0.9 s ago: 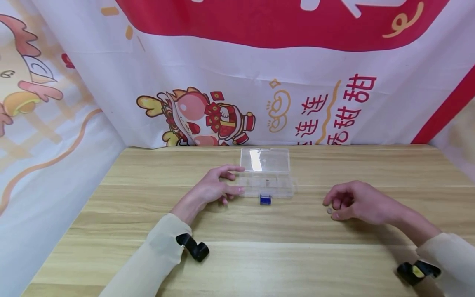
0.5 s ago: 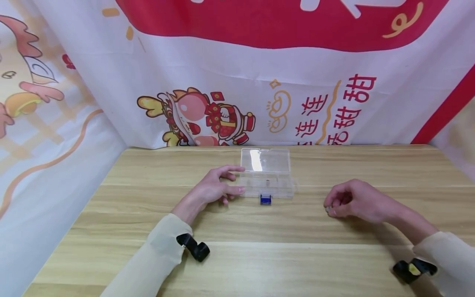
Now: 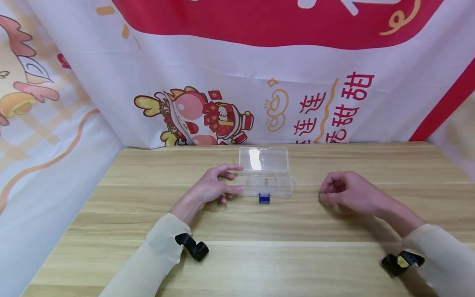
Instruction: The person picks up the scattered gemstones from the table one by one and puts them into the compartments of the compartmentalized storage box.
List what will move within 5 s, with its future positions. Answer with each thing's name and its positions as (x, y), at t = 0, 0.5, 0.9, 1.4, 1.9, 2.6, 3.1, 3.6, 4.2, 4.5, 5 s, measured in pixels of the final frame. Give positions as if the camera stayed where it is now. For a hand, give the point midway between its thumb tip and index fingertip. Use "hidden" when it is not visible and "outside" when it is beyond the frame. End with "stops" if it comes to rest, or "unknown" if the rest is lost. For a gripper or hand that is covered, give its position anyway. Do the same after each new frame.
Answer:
small silver gemstone: (321, 196) (311, 187) (301, 181) (279, 178) (265, 174) (254, 178) (252, 181) (248, 184) stops
right hand: (317, 196) (308, 188) (297, 182) (276, 178) (261, 175) (251, 179) (249, 182) (245, 184) stops

